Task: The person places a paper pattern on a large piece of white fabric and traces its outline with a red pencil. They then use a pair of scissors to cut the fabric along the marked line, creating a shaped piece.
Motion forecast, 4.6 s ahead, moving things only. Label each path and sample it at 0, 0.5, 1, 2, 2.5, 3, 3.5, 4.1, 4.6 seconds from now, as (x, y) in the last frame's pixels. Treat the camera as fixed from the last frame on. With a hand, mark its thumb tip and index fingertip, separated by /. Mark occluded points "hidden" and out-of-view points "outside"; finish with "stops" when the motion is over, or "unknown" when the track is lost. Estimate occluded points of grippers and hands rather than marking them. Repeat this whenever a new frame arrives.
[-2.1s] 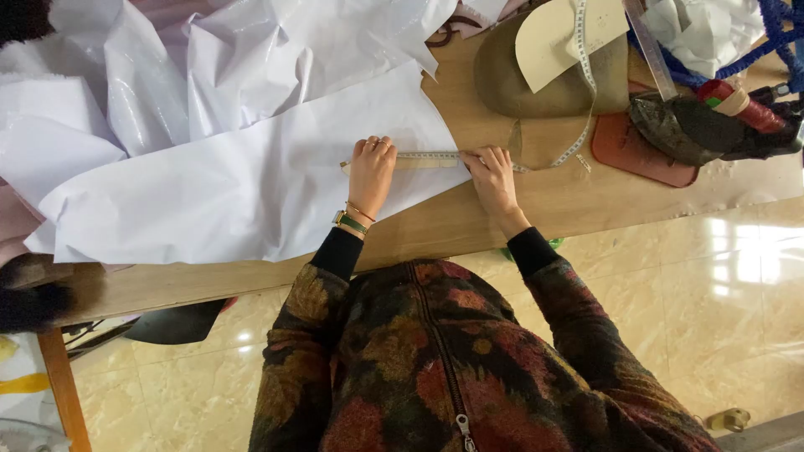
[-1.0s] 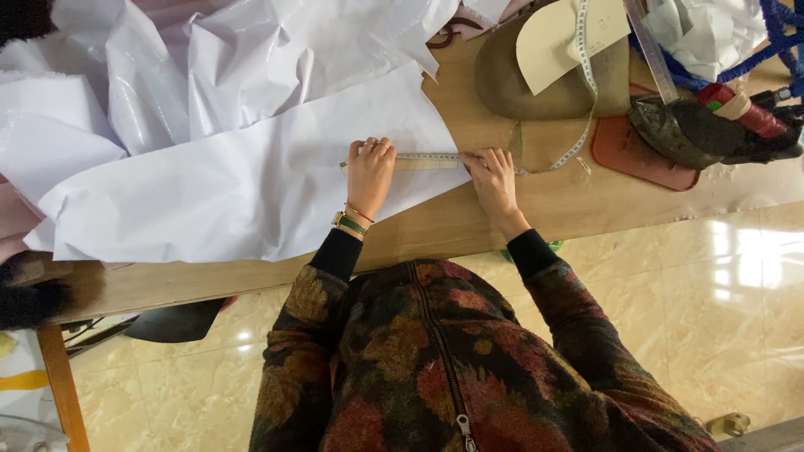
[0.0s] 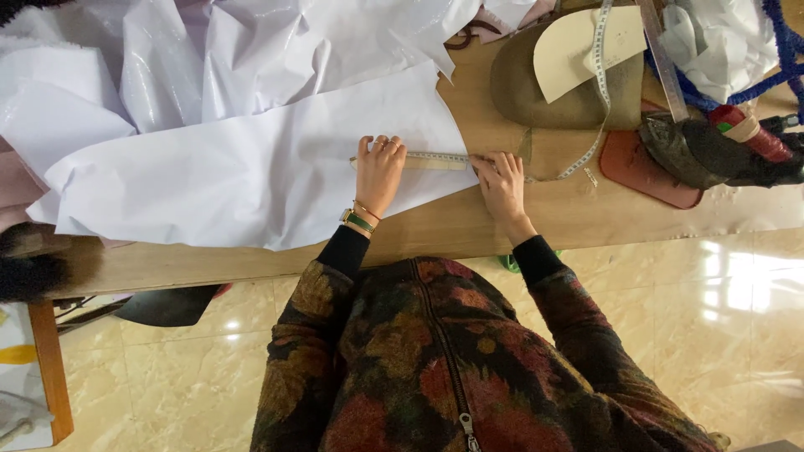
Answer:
cream paper pattern strip: (422, 164) (421, 156) (419, 155) (445, 136) (447, 135) (446, 134) (470, 123) (497, 125) (497, 125)
white measuring tape: (594, 148) (600, 90) stops
left hand: (401, 151)/(402, 156) (403, 159)/(407, 144) (408, 166)/(406, 150) (439, 164)/(439, 133) (458, 181)/(441, 133) (455, 179)/(440, 130) (408, 169)/(400, 147) (353, 169)/(337, 148) (371, 176)/(361, 159)
right hand: (482, 165)/(472, 161) (640, 56)/(656, 39) (456, 169)/(465, 145) (465, 181)/(473, 174) (475, 186)/(479, 182) (466, 188)/(477, 184) (501, 172)/(503, 172) (473, 170)/(481, 175) (475, 178)/(482, 179)

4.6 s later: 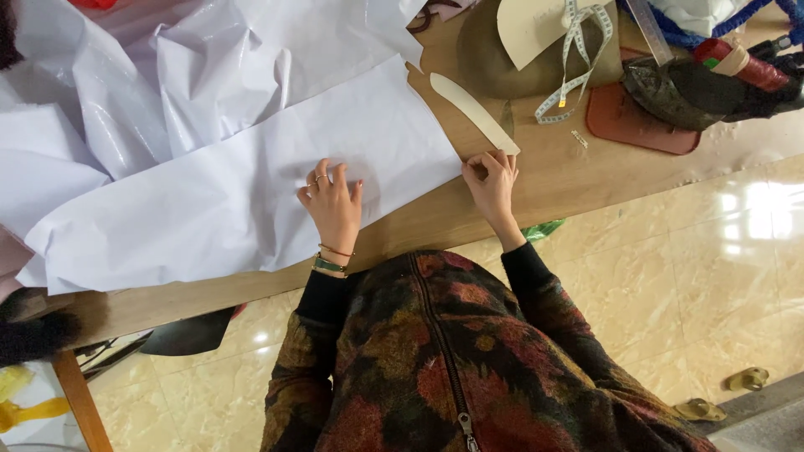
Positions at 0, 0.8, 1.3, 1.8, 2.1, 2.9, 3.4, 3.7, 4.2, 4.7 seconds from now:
cream paper pattern strip: (476, 110) (480, 106) (479, 108) (476, 116) (422, 135) (425, 135) stops
left hand: (358, 185)/(344, 171) (412, 189)/(410, 170) (418, 191)/(411, 171) (422, 191)/(413, 170) (420, 192)/(410, 166) (437, 166)/(411, 117) (439, 163)/(408, 114) (432, 161)/(407, 119) (446, 177)/(414, 119) (451, 192)/(422, 124)
right hand: (463, 168)/(470, 168) (495, 153)/(505, 142) (498, 152)/(510, 136) (493, 149)/(496, 144) (444, 168)/(448, 156) (472, 180)/(474, 180) (463, 184)/(469, 181) (466, 182)/(472, 182) (462, 186)/(470, 186) (458, 186)/(472, 182)

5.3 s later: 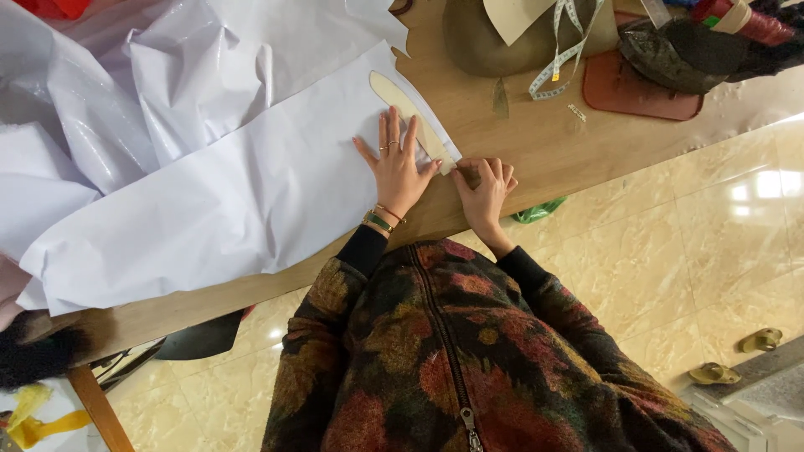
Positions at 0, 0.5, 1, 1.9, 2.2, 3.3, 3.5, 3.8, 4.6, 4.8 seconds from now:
left hand: (437, 163)/(414, 118) (439, 162)/(414, 119) (431, 155)/(406, 115) (435, 161)/(408, 115) (437, 160)/(407, 114) (439, 161)/(401, 110) (441, 161)/(403, 113) (424, 154)/(408, 130) stops
right hand: (452, 173)/(461, 165) (455, 189)/(451, 174) (454, 190)/(451, 170) (454, 194)/(448, 178) (452, 195)/(446, 178) (451, 199)/(439, 185) (450, 198)/(439, 184) stops

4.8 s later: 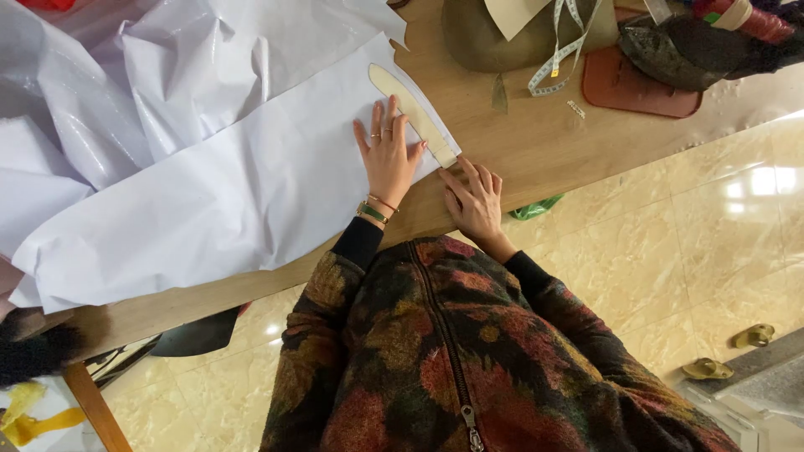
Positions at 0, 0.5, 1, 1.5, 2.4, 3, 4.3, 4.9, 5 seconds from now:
cream paper pattern strip: (416, 112) (415, 113) (418, 112) (419, 111) (418, 110) (420, 113) (413, 111) (403, 132) (395, 139)
left hand: (423, 144)/(407, 120) (445, 156)/(408, 111) (447, 154)/(399, 91) (450, 152)/(399, 90) (450, 150)/(400, 89) (444, 156)/(400, 87) (430, 117)/(418, 95) (432, 160)/(382, 91) (426, 176)/(373, 101)
right hand: (447, 190)/(440, 172) (446, 190)/(441, 174) (448, 188)/(443, 175) (449, 187)/(441, 176) (449, 186)/(444, 172) (448, 190)/(443, 174) (416, 203)/(413, 199) (359, 126)/(343, 104) (392, 135)/(378, 107)

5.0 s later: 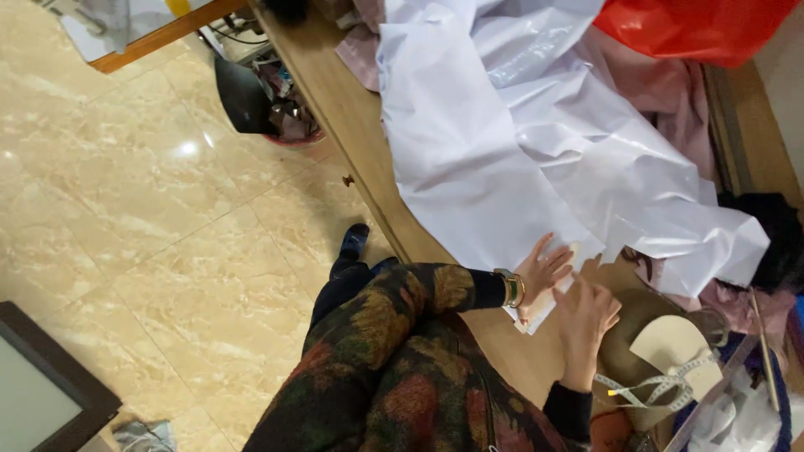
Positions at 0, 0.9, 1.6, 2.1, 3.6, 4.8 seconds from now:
cream paper pattern strip: (546, 294) (553, 295) (558, 291) (556, 292) (568, 308) (573, 293)
left hand: (524, 328)/(571, 268) (531, 333)/(583, 278) outside outside (559, 307)/(569, 301) (548, 326)/(575, 284)
right hand: (554, 293)/(573, 277) (535, 308)/(557, 282) (538, 306)/(563, 273) (538, 305)/(562, 270) (546, 324)/(583, 289) (568, 353)/(576, 361)

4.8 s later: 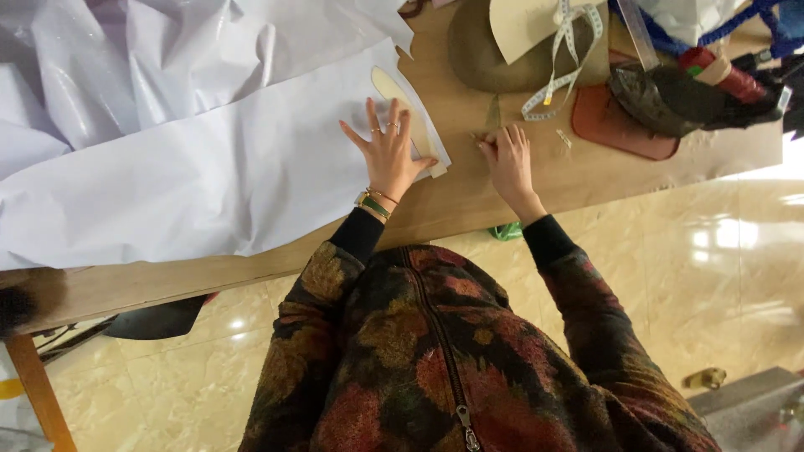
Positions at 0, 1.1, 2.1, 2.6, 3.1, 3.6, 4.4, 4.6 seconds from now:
red pencil: hidden (537, 163) (502, 194) (467, 149) (434, 89) (400, 52) (432, 91) (453, 134)
left hand: (436, 162)/(404, 114) (441, 169)/(404, 103) (439, 165)/(406, 101) (436, 163)/(406, 102) (438, 163)/(400, 95) (438, 164)/(394, 85) stops
right hand: (480, 145)/(491, 142) (498, 134)/(498, 136) (454, 174)/(451, 166) (464, 156)/(461, 154) (446, 71)/(431, 76) (388, 46)/(383, 56) (421, 90)/(424, 101) (444, 132)/(448, 146)

